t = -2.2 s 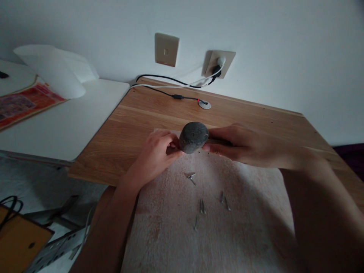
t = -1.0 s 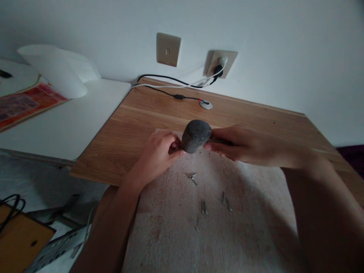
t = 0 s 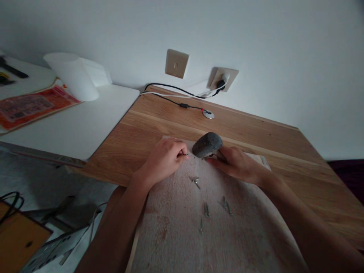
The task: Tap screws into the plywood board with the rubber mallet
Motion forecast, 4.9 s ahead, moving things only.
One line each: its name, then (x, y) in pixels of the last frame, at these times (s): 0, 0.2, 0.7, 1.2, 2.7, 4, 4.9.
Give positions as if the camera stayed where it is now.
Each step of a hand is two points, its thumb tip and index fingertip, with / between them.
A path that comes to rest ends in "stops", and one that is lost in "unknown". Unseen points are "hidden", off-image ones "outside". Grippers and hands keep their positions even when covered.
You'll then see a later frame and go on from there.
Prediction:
dark gray rubber mallet: (208, 145) (207, 145) (207, 146) (200, 147) (216, 142) (222, 151) (223, 150)
small silver screw: (187, 155) (186, 155) (184, 155) hidden (185, 156) (195, 147) (199, 153)
left hand: (183, 155)/(184, 160) (183, 155)/(184, 159) (184, 155)/(184, 158) (188, 160)/(185, 152) (182, 158)/(184, 156) (193, 149)/(196, 152) (197, 154)/(200, 156)
right hand: (208, 159)/(219, 160) (209, 158)/(219, 161) (210, 158)/(218, 161) (205, 158)/(215, 163) (216, 155)/(227, 162) (223, 160)/(231, 169) (223, 160)/(232, 170)

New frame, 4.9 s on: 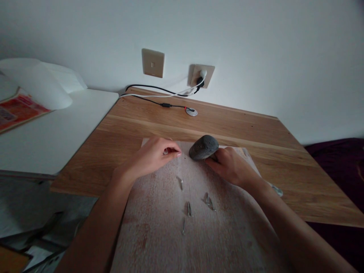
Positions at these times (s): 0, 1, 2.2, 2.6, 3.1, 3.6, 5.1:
dark gray rubber mallet: (205, 147) (204, 147) (203, 150) (203, 144) (204, 155) (204, 154) (211, 147)
small silver screw: (180, 153) (179, 156) (178, 155) (177, 155) (178, 156) (177, 155) (173, 157)
left hand: (178, 154)/(182, 156) (179, 158)/(182, 159) (176, 157)/(185, 143) (176, 157)/(185, 143) (177, 160)/(177, 156) (179, 159)/(174, 160) (178, 167)/(175, 152)
right hand: (206, 157)/(215, 166) (206, 158)/(213, 166) (206, 160)/(213, 169) (204, 156)/(208, 166) (206, 165)/(212, 176) (206, 165)/(213, 176) (210, 160)/(221, 171)

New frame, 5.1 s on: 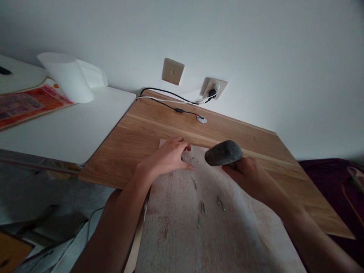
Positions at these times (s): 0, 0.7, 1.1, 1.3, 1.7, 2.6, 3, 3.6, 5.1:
dark gray rubber mallet: (224, 153) (235, 165) (236, 166) (235, 166) (236, 166) (235, 166) (235, 166) (235, 165) (223, 159)
small silver screw: (196, 184) (196, 185) (199, 185) (201, 184) (201, 173) (200, 153) (199, 157) stops
left hand: (191, 168)/(189, 154) (194, 184)/(196, 185) (196, 183)/(198, 186) (197, 180)/(198, 185) (197, 178)/(198, 182) (201, 155)/(205, 156) (198, 160)/(202, 159) (198, 161)/(200, 161) (197, 160)/(205, 150)
right hand: (222, 164)/(232, 175) (233, 175)/(240, 186) (234, 176)/(241, 188) (234, 176)/(240, 187) (234, 175)/(241, 188) (234, 175)/(239, 187) (234, 176)/(239, 188) (234, 175)/(244, 185) (226, 170)/(230, 180)

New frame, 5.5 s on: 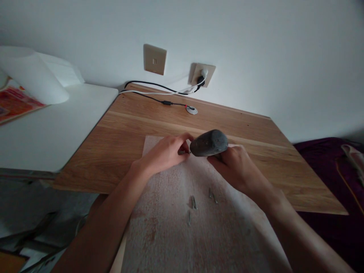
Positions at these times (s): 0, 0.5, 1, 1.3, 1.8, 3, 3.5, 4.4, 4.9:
dark gray rubber mallet: (210, 143) (214, 152) (214, 145) (229, 153) stops
small silver screw: (192, 202) (192, 202) (192, 202) (192, 202) (192, 202) (200, 163) (200, 150) (198, 151) (196, 152)
left hand: (185, 154)/(196, 144) (186, 155)/(194, 143) (185, 154)/(195, 144) (184, 152)/(192, 142) (187, 199)/(195, 204) (195, 166)/(199, 167) (200, 154)/(201, 153) (197, 154)/(200, 155) (196, 154)/(202, 148)
right hand: (210, 155)/(219, 166) (217, 162)/(224, 172) (214, 156)/(221, 166) (230, 163)/(235, 172) (228, 164)/(230, 174) (227, 164)/(232, 173) (227, 163)/(230, 171) (227, 163)/(227, 170) (227, 163)/(230, 172)

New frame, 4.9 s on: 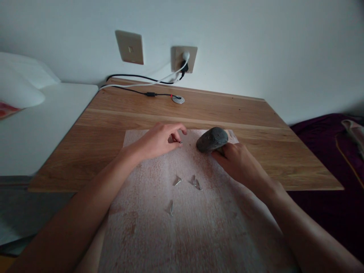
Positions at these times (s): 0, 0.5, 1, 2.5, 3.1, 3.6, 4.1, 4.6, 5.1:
dark gray rubber mallet: (213, 140) (197, 134) (199, 129) (201, 133) (206, 131) (205, 138) (198, 132) (212, 139) (212, 140)
left hand: (180, 144)/(186, 138) (176, 144)/(189, 131) (177, 144)/(190, 132) (177, 144)/(188, 134) (176, 144)/(188, 130) (177, 144)/(188, 129) (176, 144)/(188, 124) (178, 144)/(189, 120) (179, 145)/(184, 138)
right hand: (214, 150)/(217, 159) (200, 144)/(202, 152) (201, 141)/(205, 151) (204, 144)/(210, 150) (207, 144)/(217, 152) (209, 149)/(217, 156) (200, 144)/(208, 151) (215, 149)/(219, 156) (213, 148)/(216, 148)

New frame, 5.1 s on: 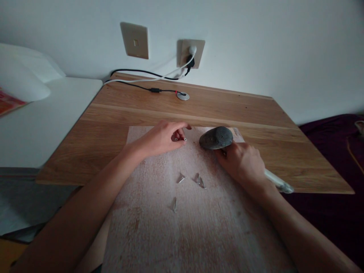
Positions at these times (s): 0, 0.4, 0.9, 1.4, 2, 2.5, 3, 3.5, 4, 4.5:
small silver screw: (181, 179) (181, 179) (181, 179) hidden hidden (199, 138) (194, 138) (196, 134) (197, 138) (197, 139)
left hand: (184, 142)/(188, 135) (184, 141)/(190, 135) (178, 160)/(177, 153) (178, 179)/(185, 183) (188, 181)/(193, 184) (195, 140)/(201, 141) (191, 138)/(195, 139) (193, 141)/(196, 142) stops

